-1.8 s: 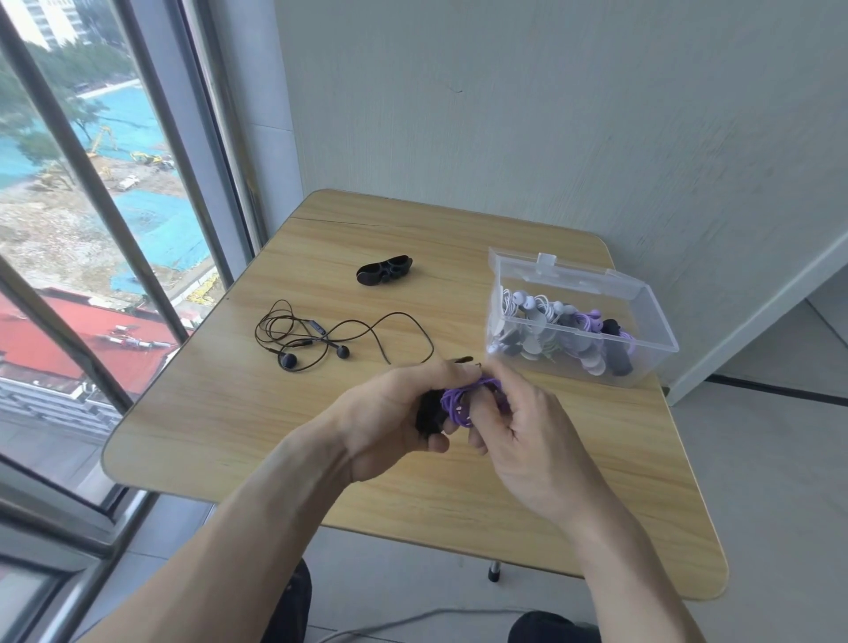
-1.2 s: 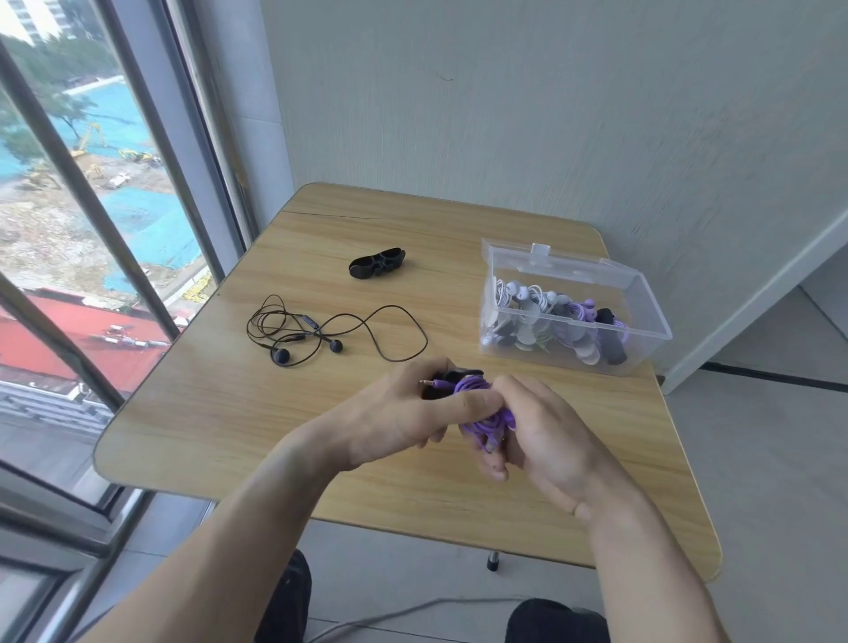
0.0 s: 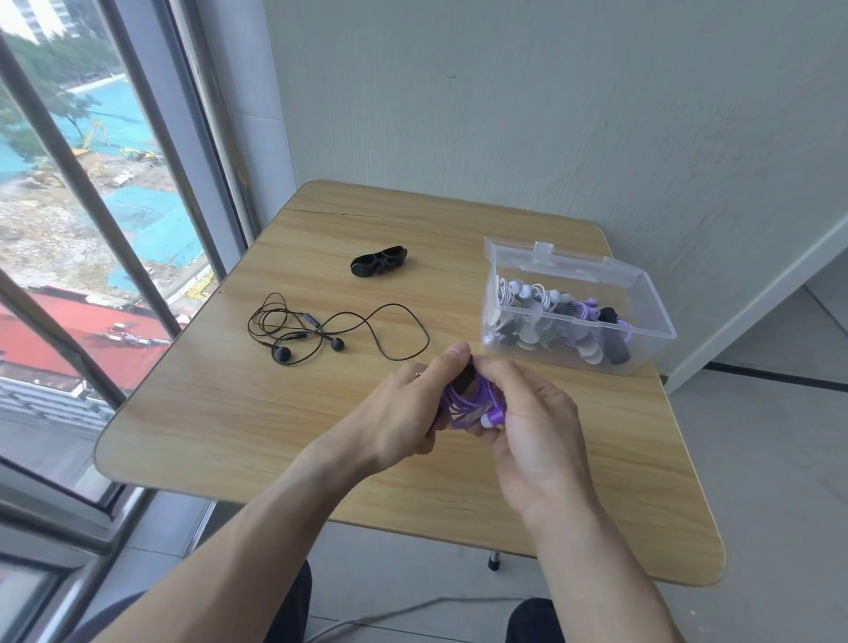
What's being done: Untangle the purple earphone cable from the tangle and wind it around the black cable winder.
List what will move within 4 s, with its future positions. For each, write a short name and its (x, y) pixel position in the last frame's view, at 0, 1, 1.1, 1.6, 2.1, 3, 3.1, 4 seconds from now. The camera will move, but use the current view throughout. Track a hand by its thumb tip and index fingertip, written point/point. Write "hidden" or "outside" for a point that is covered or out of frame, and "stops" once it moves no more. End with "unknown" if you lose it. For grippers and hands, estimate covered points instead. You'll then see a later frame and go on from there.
purple earphones on black cable winder: (469, 399) (471, 393) (471, 391) (457, 382) (452, 375) (448, 377) (446, 378) (452, 386)
left hand: (467, 340)/(443, 405) (469, 341)/(437, 399) (464, 340)/(435, 399) (451, 326)/(450, 398) (445, 335)/(480, 337) (449, 352)/(482, 363) (450, 353)/(484, 362) (461, 326)/(467, 342)
right hand: (472, 359)/(466, 374) (464, 361)/(456, 370) (464, 360)/(454, 373) (463, 362)/(459, 359) (472, 356)/(467, 355) (466, 364)/(467, 344) (465, 362)/(471, 348) (450, 372)/(439, 375)

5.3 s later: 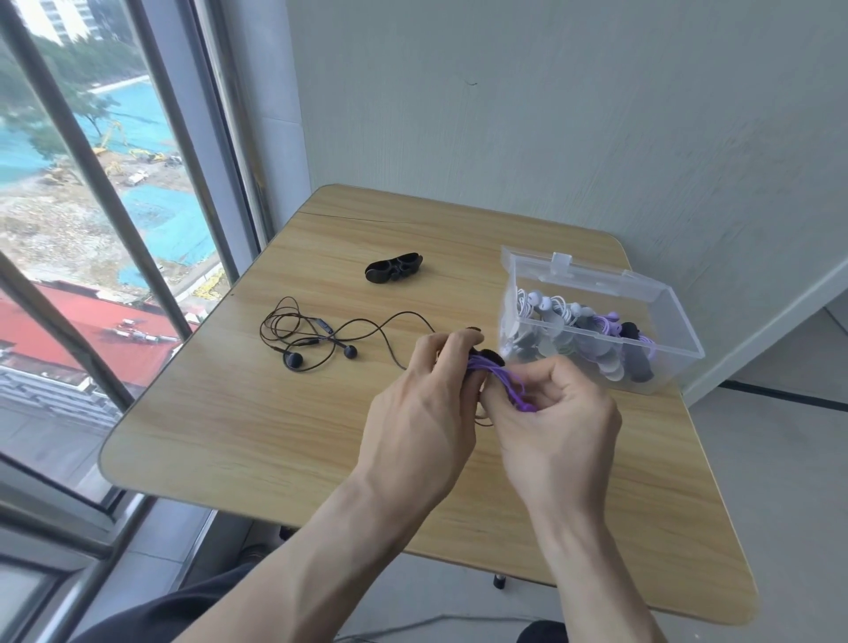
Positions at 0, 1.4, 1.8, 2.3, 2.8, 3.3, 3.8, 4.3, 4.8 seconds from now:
purple earphones on black cable winder: (490, 370) (485, 380) (462, 376) (479, 358) (476, 379) (477, 413) (480, 399) (476, 391) (475, 384)
left hand: (482, 367)/(480, 337) (475, 344)/(461, 367) (450, 328)/(448, 368) (481, 359)/(477, 327) (476, 378)/(470, 373) (476, 397)/(477, 406) (469, 365)/(484, 384) (459, 357)/(477, 355) (469, 358)/(485, 350)
right hand: (485, 382)/(500, 382) (481, 382)/(472, 372) (472, 390)/(459, 370) (483, 376)/(483, 352) (493, 387)/(479, 355) (491, 416)/(466, 393) (482, 405)/(489, 380) (495, 382)/(479, 365) (515, 361)/(493, 345)

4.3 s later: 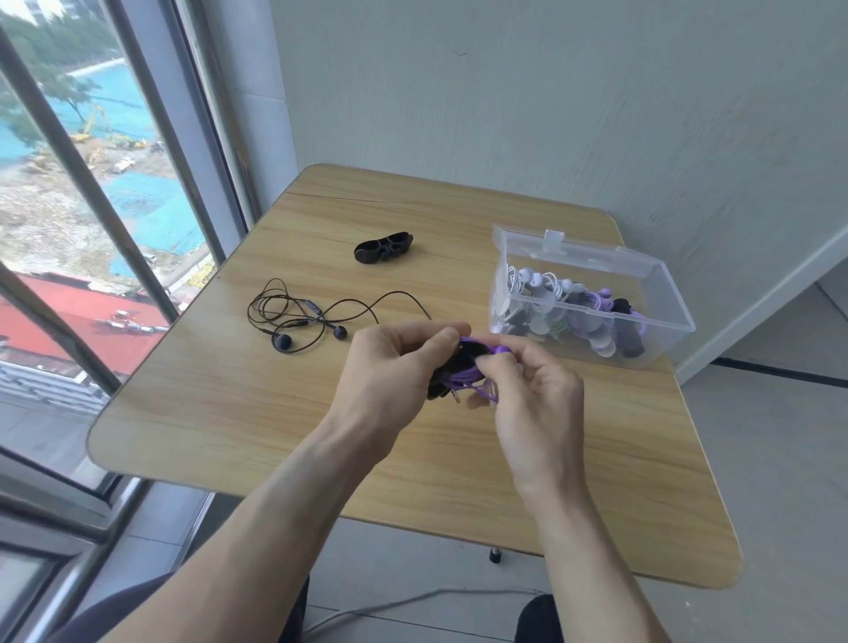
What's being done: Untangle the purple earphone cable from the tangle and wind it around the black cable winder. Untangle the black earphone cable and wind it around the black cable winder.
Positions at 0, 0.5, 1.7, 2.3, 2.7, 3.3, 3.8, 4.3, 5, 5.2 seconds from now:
purple earphones on black cable winder: (465, 367) (464, 360) (627, 270) (619, 286) (614, 297) stops
black wired earphones: (317, 313) (317, 313) (317, 313) (317, 313) (337, 326) (369, 367) (444, 343) (474, 404) (473, 424) (449, 432)
left hand: (448, 333)/(467, 331) (458, 334)/(475, 326) (457, 341)/(467, 350) (356, 305)/(361, 289) (346, 336)/(335, 332) (372, 352)/(373, 360) (346, 284)/(360, 304) (436, 393)/(427, 336) (379, 346)/(377, 378) (409, 346)/(414, 374)
right hand: (485, 357)/(468, 340) (503, 335)/(481, 320) (615, 273)/(630, 279) (551, 209)/(531, 213) (379, 353)/(386, 297) (497, 321)/(496, 363) (647, 333)/(615, 347) (647, 335)/(603, 371) (702, 379)/(755, 371) (587, 356)/(592, 342)

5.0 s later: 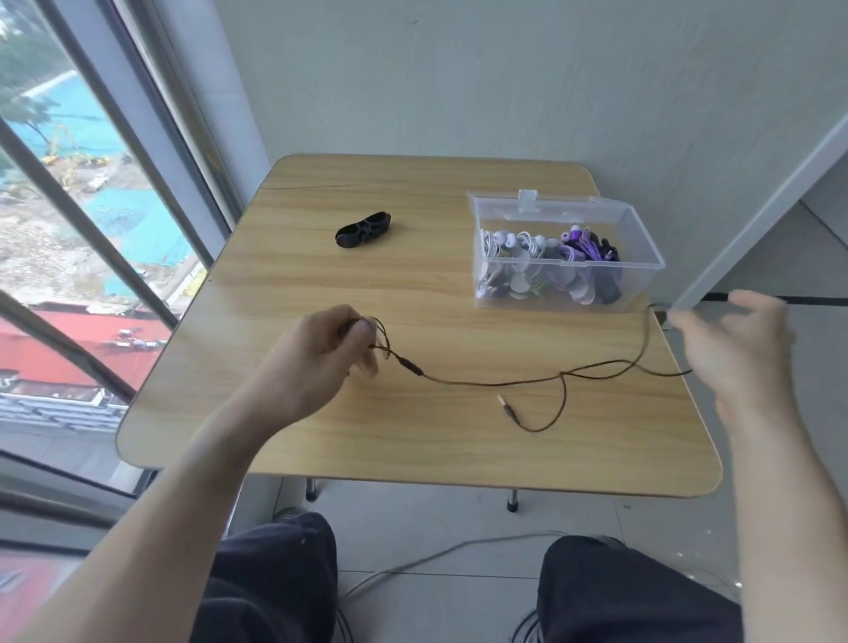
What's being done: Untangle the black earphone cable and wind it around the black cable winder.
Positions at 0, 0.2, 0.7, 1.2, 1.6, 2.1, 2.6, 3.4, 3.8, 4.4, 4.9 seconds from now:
black wired earphones: (464, 382) (441, 391) (461, 357) (472, 369) (474, 370) (482, 355) (480, 357) (472, 361) (477, 358) (510, 382) (507, 370)
left hand: (368, 324)/(370, 352) (394, 319)/(403, 344) (413, 331)/(413, 351) (409, 333)/(422, 341) (447, 332)/(444, 357) (429, 343)/(429, 349) (432, 364)/(435, 371) (463, 365)/(454, 371) (447, 348)/(460, 350) (375, 313)/(375, 281) (472, 373)/(478, 361)
right hand: (675, 313)/(726, 299) (561, 306)/(565, 292) (466, 367)/(458, 362) (489, 366)/(486, 374) (448, 361)/(456, 363) (488, 336)/(498, 341) (498, 331)/(496, 329) (459, 359)/(468, 354) (474, 366)/(481, 347) (525, 355)/(512, 357) (488, 379)/(486, 362)

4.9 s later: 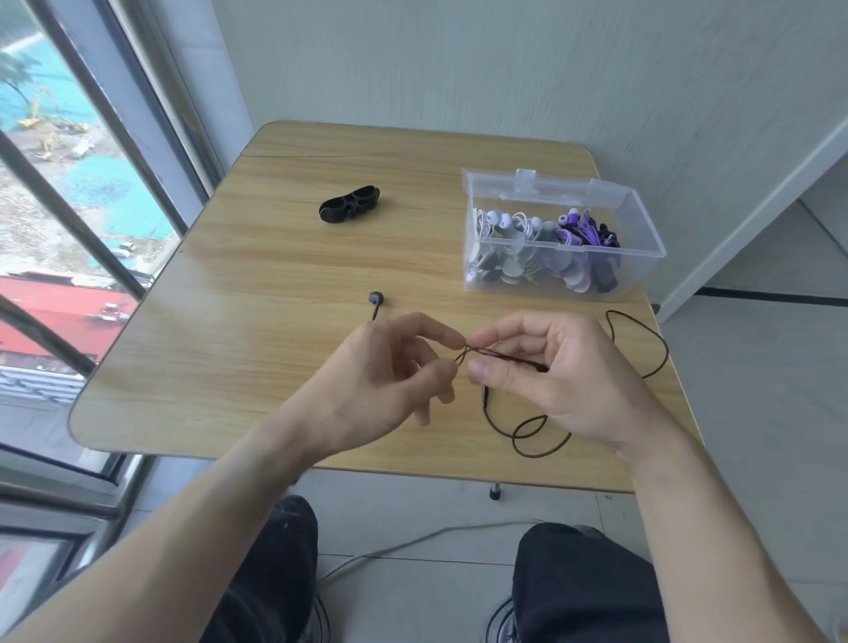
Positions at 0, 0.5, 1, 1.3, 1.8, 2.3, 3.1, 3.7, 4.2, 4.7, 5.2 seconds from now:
black wired earphones: (493, 358) (472, 354) (455, 326) (469, 343) (503, 300) (462, 359) (473, 325) (481, 393) (473, 372) (473, 365) (486, 406)
left hand: (456, 360)/(463, 348) (451, 335)/(441, 348) (361, 257)/(363, 276) (375, 329)/(355, 336) (328, 297)/(335, 280) (467, 362)/(469, 356) (442, 331)/(424, 376) (481, 398)/(471, 308) (466, 370)/(461, 398) (427, 338)/(428, 385) (490, 364)/(487, 338)
right hand: (472, 366)/(471, 348) (468, 340)/(472, 326) (467, 367)/(443, 316) (502, 359)/(496, 348) (555, 304)/(550, 298) (471, 339)/(432, 363) (559, 292)/(571, 304) (571, 269)/(488, 320) (654, 247)/(565, 310) (652, 266)/(603, 342) (513, 378)/(485, 351)

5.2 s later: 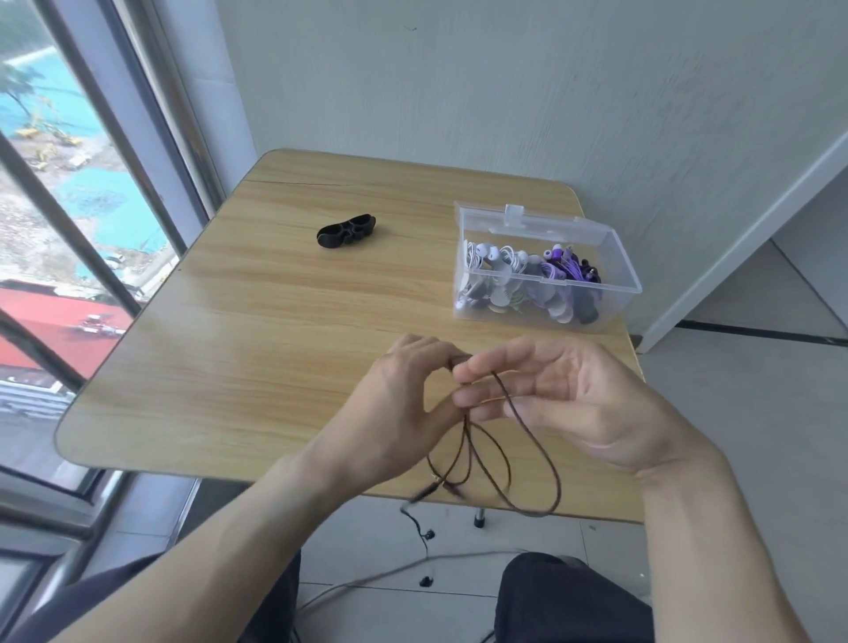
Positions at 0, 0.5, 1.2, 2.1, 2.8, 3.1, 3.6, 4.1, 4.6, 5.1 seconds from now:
black wired earphones: (470, 431) (515, 344) (452, 381) (515, 396) (547, 305) (531, 349) (488, 435) (415, 381) (518, 455) (489, 346)
left hand: (475, 391)/(474, 365) (412, 360)/(383, 402) (433, 352)/(412, 388) (472, 370)/(469, 368) (435, 400)/(446, 407) (445, 347)/(444, 400) (398, 311)/(452, 314) (391, 297)/(407, 287) (426, 395)/(444, 417) (322, 266)/(296, 296)
right hand: (497, 404)/(470, 378) (618, 304)/(629, 297) (413, 369)/(409, 368) (487, 340)/(483, 353) (576, 286)/(560, 336) (540, 332)/(539, 344) (458, 331)/(443, 364) (415, 386)/(409, 408) (457, 387)/(452, 405) (509, 346)/(510, 379)

